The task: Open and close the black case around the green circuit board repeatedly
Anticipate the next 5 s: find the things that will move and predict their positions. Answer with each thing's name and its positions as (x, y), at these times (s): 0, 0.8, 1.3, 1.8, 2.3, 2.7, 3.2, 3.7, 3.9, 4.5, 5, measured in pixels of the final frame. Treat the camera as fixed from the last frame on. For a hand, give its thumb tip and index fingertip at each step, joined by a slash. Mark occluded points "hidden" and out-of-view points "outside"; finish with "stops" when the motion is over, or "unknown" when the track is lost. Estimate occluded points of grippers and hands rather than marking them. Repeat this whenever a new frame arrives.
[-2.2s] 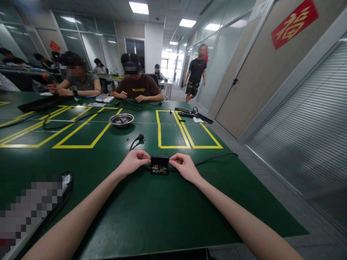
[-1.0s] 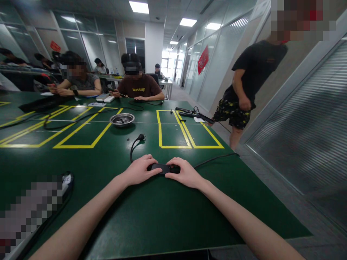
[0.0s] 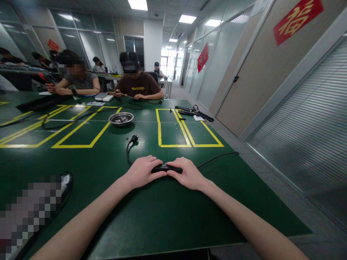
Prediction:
black case lid: (162, 167) (161, 171) (160, 167) (199, 133) (201, 129) (200, 133) (200, 134) (206, 135) (206, 135) (205, 133) (204, 136)
black case base: (162, 170) (161, 176) (161, 171) (200, 135) (201, 131) (199, 135) (200, 136) (204, 140) (203, 140) (202, 137) (201, 140)
green circuit board with power cord: (162, 169) (161, 174) (161, 169) (199, 134) (201, 131) (200, 134) (200, 135) (205, 139) stops
left hand: (167, 175)/(162, 169) (168, 181)/(162, 172) (165, 170)/(159, 157) (164, 171)/(153, 174) (164, 172)/(151, 176) (164, 174)/(151, 177) unknown
right hand: (166, 172)/(164, 170) (166, 179)/(165, 177) (163, 175)/(169, 173) (202, 133)/(199, 136) (201, 133)/(204, 135) (200, 137)/(202, 137) (203, 136)/(204, 136) (212, 135)/(210, 135) (208, 134)/(208, 133) (201, 137)/(204, 133) (201, 139)/(204, 139)

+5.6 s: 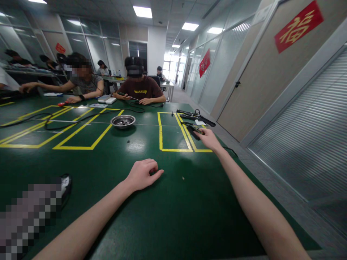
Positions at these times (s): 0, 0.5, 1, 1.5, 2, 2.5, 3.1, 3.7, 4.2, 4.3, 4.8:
black case base: (195, 134) (166, 183) (165, 185) (165, 185) (165, 185) (165, 185) (165, 185) (165, 185) (164, 185) (164, 185) (162, 180)
green circuit board with power cord: (199, 131) (163, 173) (166, 172) (164, 172) (162, 175) (160, 173) (162, 171) (164, 181) (164, 183) (164, 183) (163, 178)
left hand: (162, 171)/(154, 175) (163, 181)/(163, 173) (161, 181)/(161, 171) (156, 175)/(159, 164) (152, 172)/(151, 174) (153, 174)/(156, 169) (153, 173)/(151, 175) (153, 183)/(149, 185) (153, 187)/(147, 188) (153, 187)/(145, 187) (153, 179)/(150, 181)
right hand: (191, 131)/(194, 136) (164, 179)/(166, 177) (175, 172)/(175, 173) (173, 172)/(170, 168) (168, 180)/(165, 171) (167, 179)/(162, 169) (176, 170)/(175, 173) (176, 177)/(176, 181) (174, 181)/(177, 186) (173, 181)/(176, 187) (170, 178)/(173, 183)

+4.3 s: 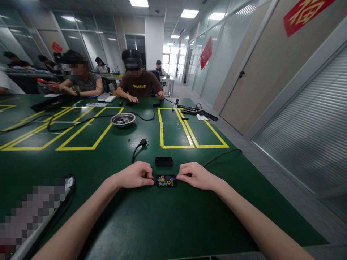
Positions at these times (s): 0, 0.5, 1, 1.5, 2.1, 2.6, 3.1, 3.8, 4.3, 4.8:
black case lid: (164, 162) (164, 162) (165, 163) (165, 164) (165, 165) (164, 166) (165, 172) stops
black case base: (166, 183) (165, 178) (165, 176) (165, 176) (165, 176) (165, 176) (165, 178) (166, 178) (167, 175) (167, 179)
green circuit board with power cord: (166, 181) (165, 175) (165, 174) (165, 174) (165, 174) (165, 174) (165, 175) (166, 175) (166, 173) (167, 176)
left hand: (155, 184)/(148, 185) (156, 176)/(153, 178) (156, 163)/(157, 163) (157, 164)/(155, 164) (157, 165)/(155, 165) (156, 168)/(154, 168) (159, 171)/(154, 174) (167, 179)/(161, 175) (168, 177)/(164, 173) (173, 187)/(171, 172)
right hand: (175, 178)/(179, 184) (172, 175)/(176, 179) (174, 164)/(173, 165) (173, 163)/(174, 164) (174, 164)/(174, 164) (172, 165)/(175, 168) (172, 179)/(171, 169) (170, 184)/(168, 173) (170, 178)/(170, 172) (170, 172)/(168, 170)

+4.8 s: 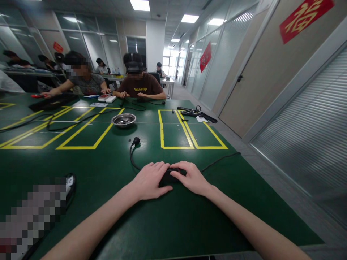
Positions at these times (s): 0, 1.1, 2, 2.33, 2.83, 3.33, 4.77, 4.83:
black case lid: (167, 173) (167, 181) (213, 130) (212, 129) (207, 136) hidden (212, 135) (212, 134)
black case base: (167, 179) (167, 185) (214, 131) (212, 131) (207, 139) hidden (210, 140) (210, 139)
green circuit board with power cord: (167, 176) (167, 183) (213, 130) (212, 130) (207, 138) hidden (213, 137) (213, 136)
left hand: (173, 187)/(171, 172) (163, 190)/(163, 181) (167, 176)/(166, 177) stops
right hand: (170, 172)/(168, 170) (175, 194)/(171, 183) (215, 129)/(213, 131) (210, 132)/(214, 132) (206, 141)/(210, 139) unknown

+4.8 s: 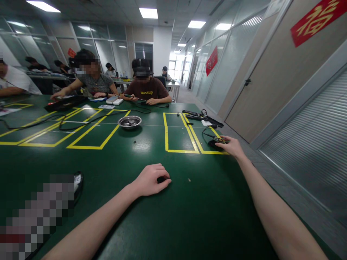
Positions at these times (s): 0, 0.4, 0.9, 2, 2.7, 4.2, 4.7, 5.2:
black case lid: (219, 139) (218, 142) hidden (172, 171) (169, 165) stops
black case base: (216, 144) (214, 146) (223, 134) (174, 193) stops
green circuit board with power cord: (220, 141) (218, 143) (227, 128) (177, 180) (169, 176) (169, 175) (173, 174) (172, 188)
left hand: (170, 181)/(169, 183) (171, 181)/(169, 183) (170, 181)/(169, 183) (171, 191)/(172, 176) (162, 177)/(163, 175) (157, 175)/(160, 175) (159, 179)/(157, 177) (157, 193)/(155, 186)
right hand: (216, 143)/(218, 138) (215, 146)/(217, 146) (219, 129)/(220, 136) (182, 185)/(176, 178) (172, 181)/(168, 173) (184, 175)/(185, 175) (187, 169)/(190, 175) (184, 179)/(188, 184)

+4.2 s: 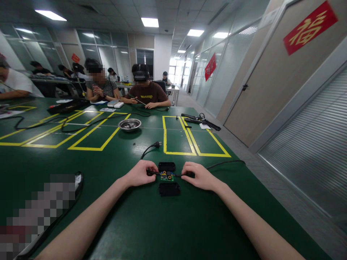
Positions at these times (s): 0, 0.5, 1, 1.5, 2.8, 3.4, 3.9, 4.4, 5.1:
black case base: (169, 189) (169, 189) (169, 189) (168, 188) (167, 179) stops
green circuit board with power cord: (167, 176) (170, 175) (170, 188) (168, 186) (167, 176) stops
left hand: (156, 176)/(158, 176) (157, 180)/(155, 178) (155, 193)/(153, 186) (155, 192)/(153, 187) (159, 166)/(160, 169) (160, 164)/(159, 165) (160, 167)/(158, 168) (160, 168)/(157, 169) (161, 167)/(158, 174)
right hand: (182, 177)/(182, 176) (184, 170)/(187, 176) (181, 181)/(186, 185) (180, 183)/(180, 187) (175, 167)/(174, 169) (175, 166)/(175, 167) (175, 167)/(176, 169) (175, 165)/(178, 171) (174, 173)/(178, 175)

